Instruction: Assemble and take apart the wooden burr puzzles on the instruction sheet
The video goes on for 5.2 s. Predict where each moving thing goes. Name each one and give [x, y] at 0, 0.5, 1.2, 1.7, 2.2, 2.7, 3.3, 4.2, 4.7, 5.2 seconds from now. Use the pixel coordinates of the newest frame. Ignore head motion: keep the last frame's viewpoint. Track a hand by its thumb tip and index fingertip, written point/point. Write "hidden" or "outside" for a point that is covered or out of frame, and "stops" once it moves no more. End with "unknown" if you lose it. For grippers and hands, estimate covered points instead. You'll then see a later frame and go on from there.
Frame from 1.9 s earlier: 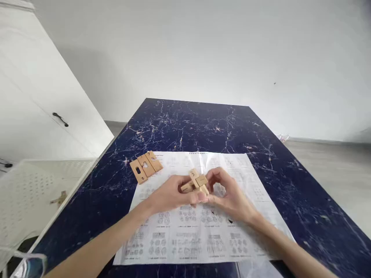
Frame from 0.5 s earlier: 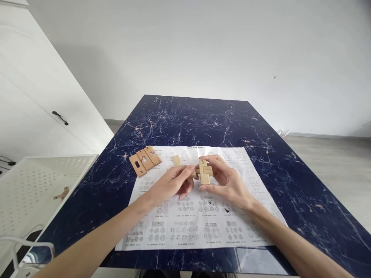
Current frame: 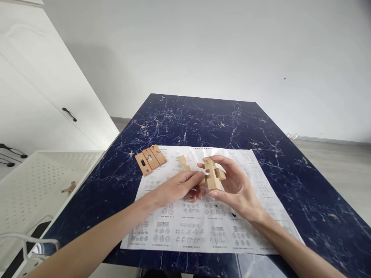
pale wooden burr puzzle: [212, 175] [219, 182] [185, 165] [182, 163] [170, 154] [166, 154] stops
left hand: [210, 172]/[206, 192] [213, 179]/[208, 200] [176, 164]/[165, 170] [173, 164]/[169, 164] [163, 166]/[155, 149] [161, 167]/[154, 149] [179, 154]/[178, 147] [168, 215]/[164, 215] [159, 216]/[157, 208] [158, 215]/[156, 208]
right hand: [209, 193]/[212, 159] [218, 212]/[226, 160] [193, 176]/[188, 157] [177, 178]/[177, 155] [168, 164]/[164, 148] [180, 172]/[165, 146] [252, 220]/[243, 211] [258, 226]/[248, 220] [279, 233]/[261, 222] [268, 225]/[262, 226]

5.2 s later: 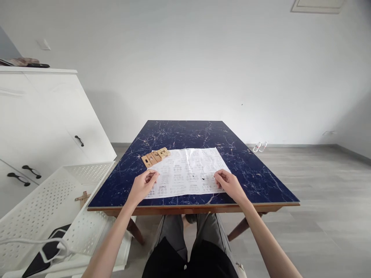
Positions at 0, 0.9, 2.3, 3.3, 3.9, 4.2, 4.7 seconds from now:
brown slotted wooden cross puzzle: [151, 158] [151, 158] [153, 159] [172, 171] [188, 172] [186, 174] [184, 174]
left hand: [160, 174]/[158, 177] [158, 173]/[154, 167] [161, 162]/[155, 155] [182, 176]/[177, 166] [198, 180]/[192, 166] [188, 185]/[183, 165] [187, 183]/[181, 167]
right hand: [214, 174]/[216, 181] [215, 173]/[221, 185] [214, 172]/[219, 184] [215, 171]/[220, 183] [216, 174]/[222, 187] [214, 175]/[219, 187] [193, 177]/[193, 172]

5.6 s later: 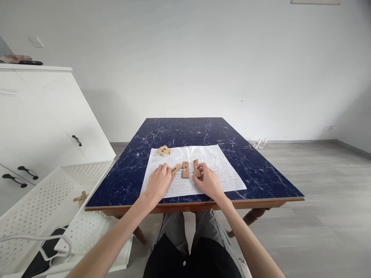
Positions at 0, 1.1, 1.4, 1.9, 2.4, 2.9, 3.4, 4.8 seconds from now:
brown slotted wooden cross puzzle: [186, 169] [187, 169] [190, 169] [191, 169] [194, 172] [187, 170] [180, 163] [178, 160]
left hand: [174, 172]/[173, 174] [184, 171]/[187, 167] [187, 175]/[190, 163] [188, 177]/[192, 164] [187, 179]/[191, 165] [187, 176]/[190, 164] [175, 167]/[177, 160] [171, 165]/[175, 163]
right hand: [195, 175]/[197, 170] [192, 174]/[194, 175] [193, 174]/[196, 174] [192, 174]/[195, 172] [189, 177]/[198, 172] [190, 173]/[192, 172] [188, 168]/[190, 166] [186, 154]/[189, 164]

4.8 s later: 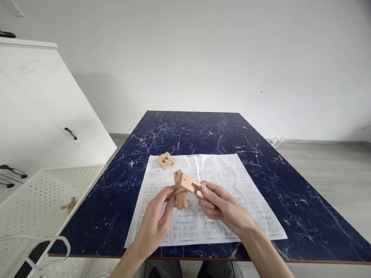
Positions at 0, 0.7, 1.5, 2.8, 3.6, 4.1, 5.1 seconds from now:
pale wooden burr puzzle: [165, 161] [165, 161] [165, 161] [165, 161] [169, 160] [189, 179] [184, 181]
brown slotted wooden cross puzzle: [185, 188] [191, 192] [193, 203] [238, 158] stops
left hand: [175, 197]/[181, 189] [187, 197]/[194, 190] [206, 231]/[194, 176] [166, 204]/[170, 192] [177, 166]/[169, 148] [198, 188]/[192, 167] [172, 206]/[169, 183]
right hand: [200, 186]/[204, 200] [207, 189]/[206, 201] [202, 197]/[199, 205] [245, 155]/[247, 161] [220, 198]/[221, 197] [220, 198]/[219, 197] [192, 190]/[187, 180]

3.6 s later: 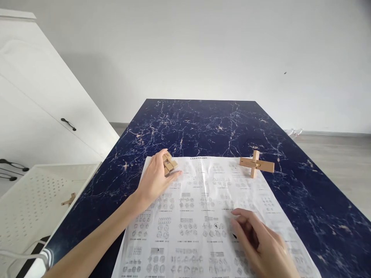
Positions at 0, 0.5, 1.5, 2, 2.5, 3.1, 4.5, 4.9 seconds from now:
pale wooden burr puzzle: [169, 164] [193, 193] [187, 197] [187, 191] [196, 216] [188, 246] outside outside
left hand: [179, 172]/[169, 151] [204, 207]/[198, 178] [172, 231]/[168, 198] [154, 226]/[158, 205] [180, 263]/[181, 228] outside/[197, 246] outside/[194, 246] outside/[189, 268]
right hand: [234, 223]/[233, 218] [234, 224]/[232, 219] [197, 208]/[191, 194] [195, 203]/[193, 192] [213, 232]/[208, 217] [206, 265]/[200, 254] outside outside

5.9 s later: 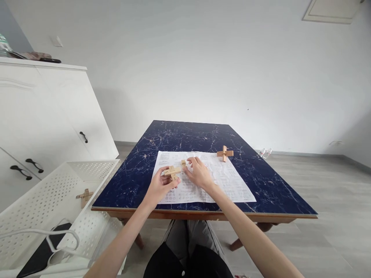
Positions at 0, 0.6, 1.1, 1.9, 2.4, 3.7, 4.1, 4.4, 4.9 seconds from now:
pale wooden burr puzzle: [173, 171] [178, 175] [178, 177] [178, 183] [177, 179] [228, 164] [237, 165] stops
left hand: [182, 180]/[173, 169] [183, 185]/[175, 169] [184, 187]/[178, 170] [186, 194]/[182, 175] [184, 189]/[178, 172] [186, 188]/[184, 176] [186, 186]/[185, 179] [176, 182]/[176, 178] [163, 178]/[159, 169]
right hand: [185, 168]/[186, 163] [194, 177]/[190, 175] [189, 182]/[182, 179] [186, 185]/[180, 184] [187, 182]/[184, 174] [227, 164]/[227, 171] [226, 164]/[225, 172] [213, 178]/[214, 188] [214, 179]/[214, 189]

